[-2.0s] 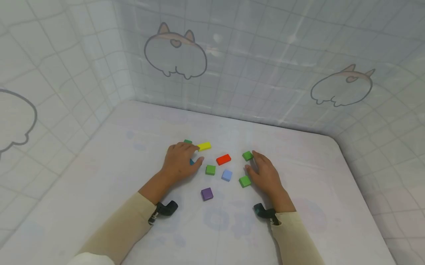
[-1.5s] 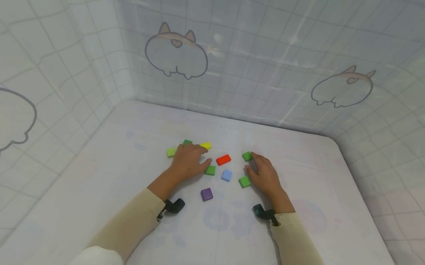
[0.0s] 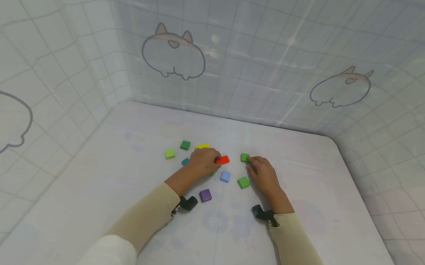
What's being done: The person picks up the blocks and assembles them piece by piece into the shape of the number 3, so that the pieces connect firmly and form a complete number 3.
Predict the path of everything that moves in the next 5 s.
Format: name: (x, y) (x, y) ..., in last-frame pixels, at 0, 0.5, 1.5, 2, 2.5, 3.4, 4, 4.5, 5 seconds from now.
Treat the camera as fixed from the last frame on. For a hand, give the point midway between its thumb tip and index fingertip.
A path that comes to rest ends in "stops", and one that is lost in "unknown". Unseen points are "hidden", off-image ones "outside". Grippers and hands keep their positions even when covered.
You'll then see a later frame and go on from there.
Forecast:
green square block: (245, 158) (243, 160) (239, 161) (237, 161) stops
right hand: (242, 163) (243, 164) (238, 166) (236, 166) (234, 166) (233, 166) (232, 165) (235, 164) (237, 173)

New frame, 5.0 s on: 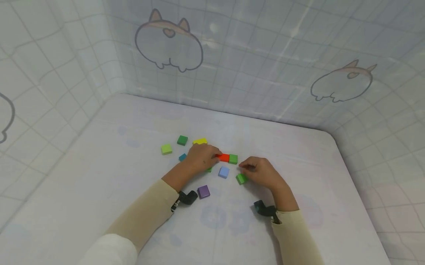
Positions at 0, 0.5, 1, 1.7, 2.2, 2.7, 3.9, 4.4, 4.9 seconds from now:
green square block: (242, 178) (241, 178) (242, 179) (247, 172) (247, 165) (246, 160) (242, 153) (241, 152) (240, 151)
right hand: (236, 170) (238, 179) (239, 180) (244, 175) (244, 168) (243, 163) (239, 155) stops

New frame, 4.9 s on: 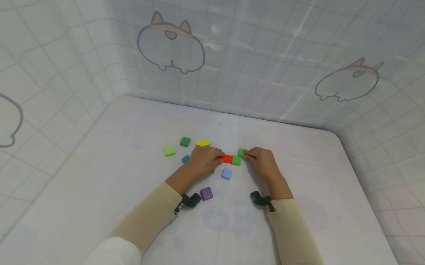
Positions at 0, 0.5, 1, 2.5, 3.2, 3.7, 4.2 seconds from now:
light blue square block: (227, 174) (227, 174) (227, 174) (227, 174) (226, 173) (231, 172) (236, 171)
right hand: (239, 155) (238, 156) (238, 156) (234, 159) (224, 177) (229, 176) (234, 176)

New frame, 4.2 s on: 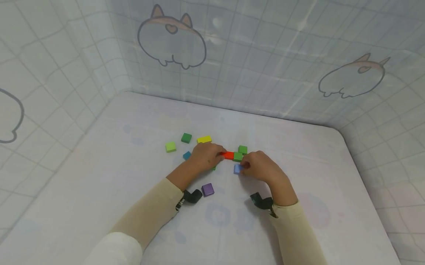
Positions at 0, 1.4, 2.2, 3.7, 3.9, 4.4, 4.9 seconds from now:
right hand: (236, 173) (239, 169) (220, 173) (215, 176) stops

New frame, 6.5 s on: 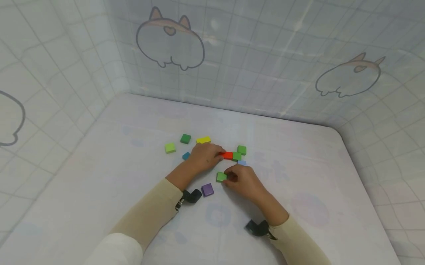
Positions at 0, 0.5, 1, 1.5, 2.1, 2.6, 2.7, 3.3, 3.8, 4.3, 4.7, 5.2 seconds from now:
green square block: (221, 177) (227, 179) (231, 179) (236, 178) (240, 176) stops
right hand: (218, 180) (224, 183) (228, 185) (233, 183) (237, 183) (238, 181) (238, 181) (238, 180) (238, 180) stops

